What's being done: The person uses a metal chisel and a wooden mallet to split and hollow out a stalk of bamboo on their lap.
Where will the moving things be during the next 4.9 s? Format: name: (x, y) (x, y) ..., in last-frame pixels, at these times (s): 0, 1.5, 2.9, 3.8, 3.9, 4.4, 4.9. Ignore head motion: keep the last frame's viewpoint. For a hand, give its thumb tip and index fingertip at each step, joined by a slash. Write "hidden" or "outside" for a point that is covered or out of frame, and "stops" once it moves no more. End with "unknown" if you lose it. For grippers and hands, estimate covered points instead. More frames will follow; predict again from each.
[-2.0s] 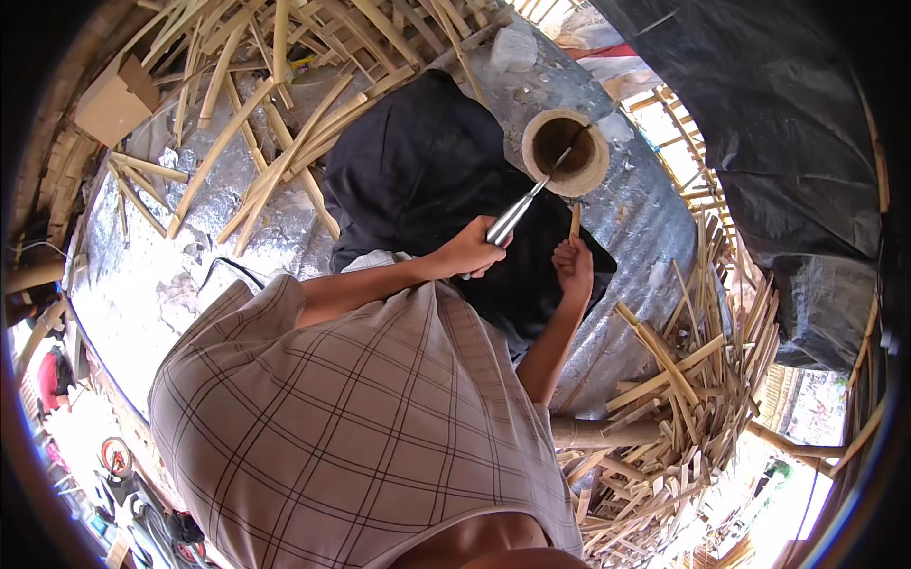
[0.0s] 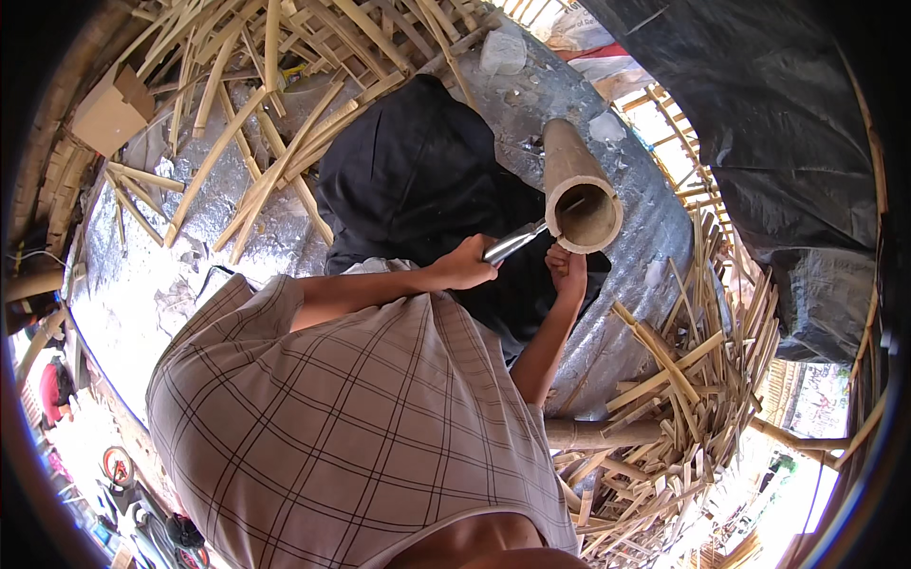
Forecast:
thick hollow bamboo tube: (576, 185) (600, 173) (630, 145) (621, 86) (621, 94) stops
steel-handled chisel blade: (521, 239) (544, 230) (614, 200) (595, 130) (603, 139) (601, 141) (593, 146)
wooden-handled hammer: (564, 252) (564, 232) hidden (562, 229) (562, 237) (648, 217) (663, 195)
left hand: (494, 271)/(489, 265) (519, 283)/(512, 269) (614, 240)/(606, 234) (594, 168)/(590, 161) (605, 176)/(599, 168) (601, 184)/(596, 174) (592, 190)/(585, 180)
right hand: (574, 234)/(569, 246) (567, 231)/(564, 241) (569, 235)/(561, 242) (562, 235)/(559, 245) (563, 235)/(560, 245) (628, 250)/(618, 260) (660, 248)/(652, 271)

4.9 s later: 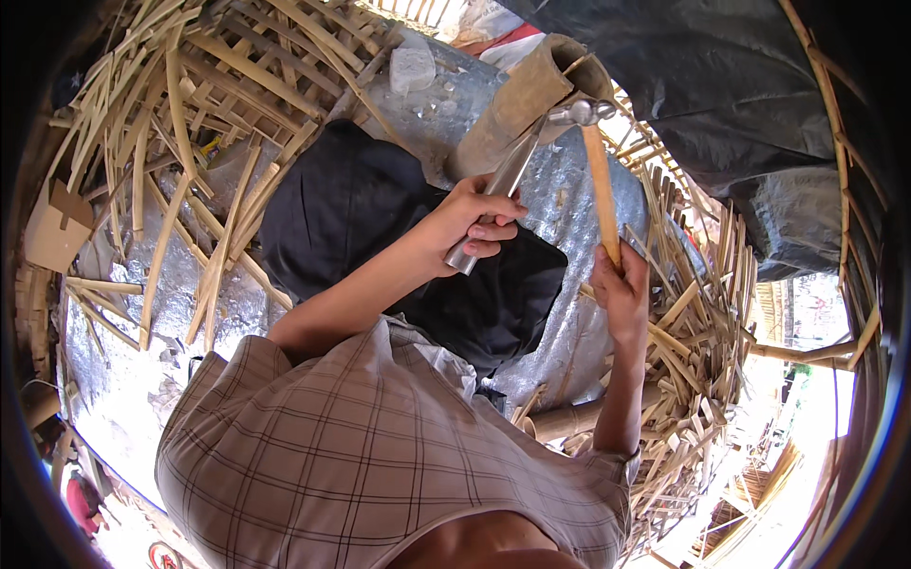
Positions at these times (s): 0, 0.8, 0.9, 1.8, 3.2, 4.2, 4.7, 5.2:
steel-handled chisel blade: (514, 164) (511, 161) (514, 164) (518, 165) (514, 178) (497, 192) (502, 167) (507, 165)
wooden-handled hammer: (601, 188) (662, 188) (770, 197) (591, 184) (581, 206) (527, 258) (622, 238) (562, 198)
left hand: (522, 211)/(514, 201) (520, 206)/(507, 201) (525, 210)/(511, 205) (524, 211)/(510, 206) (515, 203)/(506, 205) (494, 239)/(505, 202) (497, 217)/(498, 190) (507, 211)/(508, 194)
right hand: (607, 244)/(605, 266) (669, 257)/(654, 277) (720, 256)/(691, 266) (603, 233)/(606, 250) (556, 247)/(556, 273) (507, 274)/(508, 289) (611, 275)/(580, 285) (583, 251)/(592, 269)

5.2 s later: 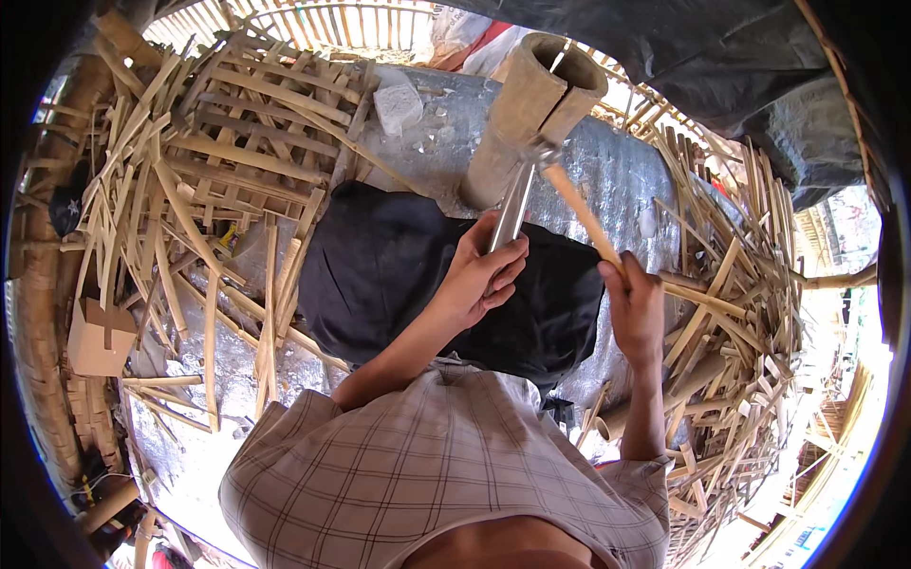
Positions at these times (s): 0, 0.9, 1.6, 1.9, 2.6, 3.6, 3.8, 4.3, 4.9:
steel-handled chisel blade: (517, 196) (522, 189) (509, 200) (504, 204) (511, 192) (503, 196) (507, 197) (506, 198) (494, 199)
wooden-handled hammer: (581, 213) (817, 265) (562, 203) (697, 184) (773, 224) (586, 229) (686, 168) (624, 192) (529, 253)
left hand: (528, 245)/(525, 224) (529, 239)/(517, 231) (516, 242)/(513, 233) (507, 241)/(508, 234) (509, 229)/(503, 225) (503, 230)/(492, 225) (506, 230)/(494, 226) (502, 233)/(494, 232) (496, 231)/(489, 232)
right hand: (613, 264)/(626, 278) (759, 265)/(719, 270) (590, 245)/(600, 252) (672, 258)/(663, 266) (679, 241)/(667, 241) (606, 270)/(613, 283) (654, 234)/(653, 243) (629, 249)/(630, 266) (531, 278)/(536, 291)

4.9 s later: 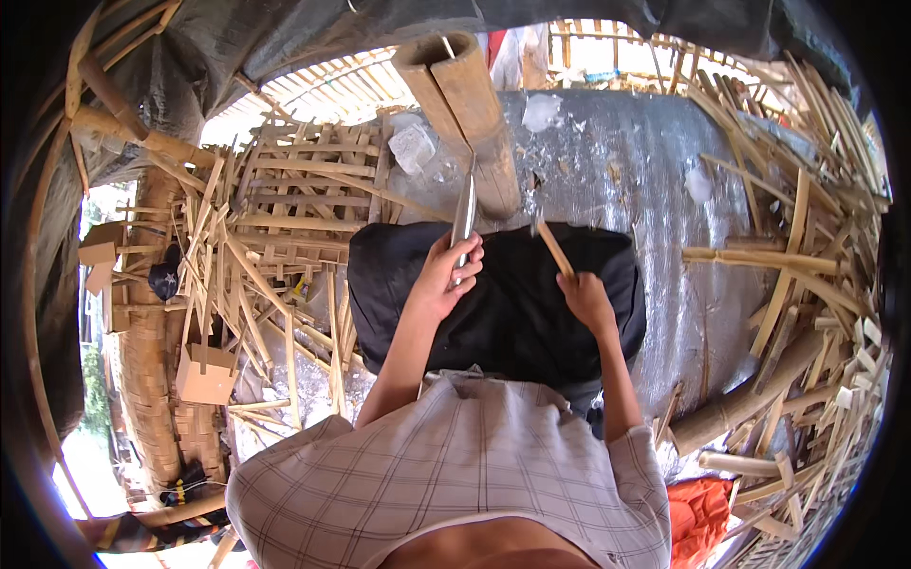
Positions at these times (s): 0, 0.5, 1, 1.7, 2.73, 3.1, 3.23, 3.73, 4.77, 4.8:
thick hollow bamboo tube: (461, 117) (460, 118) (442, 202) (512, 266) (467, 281) (441, 282) (429, 280) (391, 269) stops
steel-handled chisel blade: (465, 208) (460, 212) (475, 281) (488, 336) (470, 343) (481, 335) (472, 321) (428, 306) stops
wooden-handled hammer: (555, 250) (578, 235) (589, 233) (593, 235) (550, 205) (546, 206) (544, 209) (538, 216) stops
left hand: (474, 238)/(473, 240) (472, 246)/(477, 244) (499, 310)/(494, 321) (507, 336)/(499, 344) (503, 344)/(490, 350) (502, 344)/(487, 351) (499, 343)/(485, 350) (472, 334)/(468, 345) (474, 339)/(481, 351) (474, 338)/(482, 350)
right hand: (561, 276)/(574, 289) (573, 259)/(579, 274) (584, 256)/(592, 267) (583, 259)/(590, 269) (527, 230)/(528, 226) (528, 229)/(531, 224) (526, 233)/(528, 228) (525, 240)/(525, 237) stops

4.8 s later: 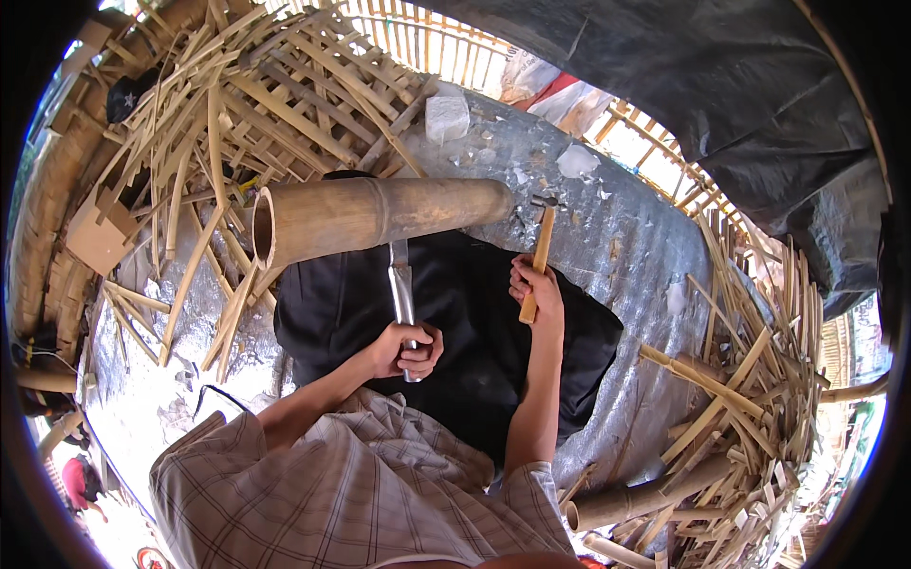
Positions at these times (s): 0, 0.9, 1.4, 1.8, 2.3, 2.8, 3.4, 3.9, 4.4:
thick hollow bamboo tube: (377, 213) (490, 94) (583, 145) (601, 211) (608, 263) (610, 191) (488, 72) (470, 70) (511, 87)
steel-handled chisel blade: (400, 282) (497, 178) (542, 217) (564, 257) (577, 302) (566, 241) (489, 135) (468, 140) (498, 159)
wooden-handled hammer: (542, 250) (557, 276) (559, 283) (567, 270) (568, 276) (563, 309) (561, 282) (564, 197) (556, 164)
left hand: (430, 339)/(431, 356) (526, 199)/(524, 228) (542, 238)/(526, 254) (557, 289)/(541, 297) (551, 331)/(538, 324) (549, 275)/(545, 279) (512, 159)/(496, 168) (492, 166)/(477, 176) (513, 187)/(506, 195)
right hand: (518, 262)/(519, 261) (546, 267)/(550, 274) (552, 270)/(555, 275) (577, 285)/(555, 279) (554, 273)/(561, 289) (565, 279)/(557, 280) (551, 278)/(550, 282) (541, 220)/(536, 237) (539, 191)/(541, 201)

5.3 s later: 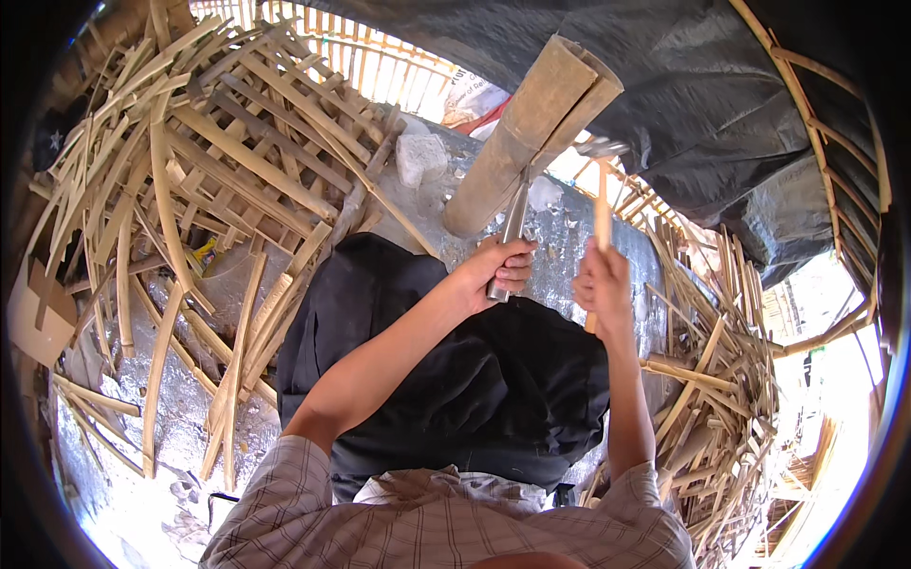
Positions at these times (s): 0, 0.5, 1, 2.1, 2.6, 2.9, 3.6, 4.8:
thick hollow bamboo tube: (531, 134) (538, 138) (534, 137) (530, 128) (526, 129) (475, 117) (518, 130) (545, 141)
steel-handled chisel blade: (515, 213) (519, 217) (515, 213) (499, 206) (506, 201) (494, 223) (512, 218) (526, 225)
wooden-handled hammer: (601, 222) (599, 205) (610, 178) (567, 332) (552, 315) (555, 322) (633, 258) (679, 234)
left hand: (534, 244)/(525, 250) (534, 248)/(517, 254) (529, 244)/(512, 251) (482, 220)/(502, 223) (500, 231)/(508, 229) (524, 267)/(521, 265) (533, 265)/(527, 262) (536, 273)/(531, 268)
right hand: (594, 241)/(592, 269) (601, 233)/(592, 262) (608, 223)/(604, 249) (565, 314)/(567, 328) (549, 312)/(557, 327) (552, 312)/(560, 326) (631, 276)/(608, 299) (620, 247)/(610, 263)

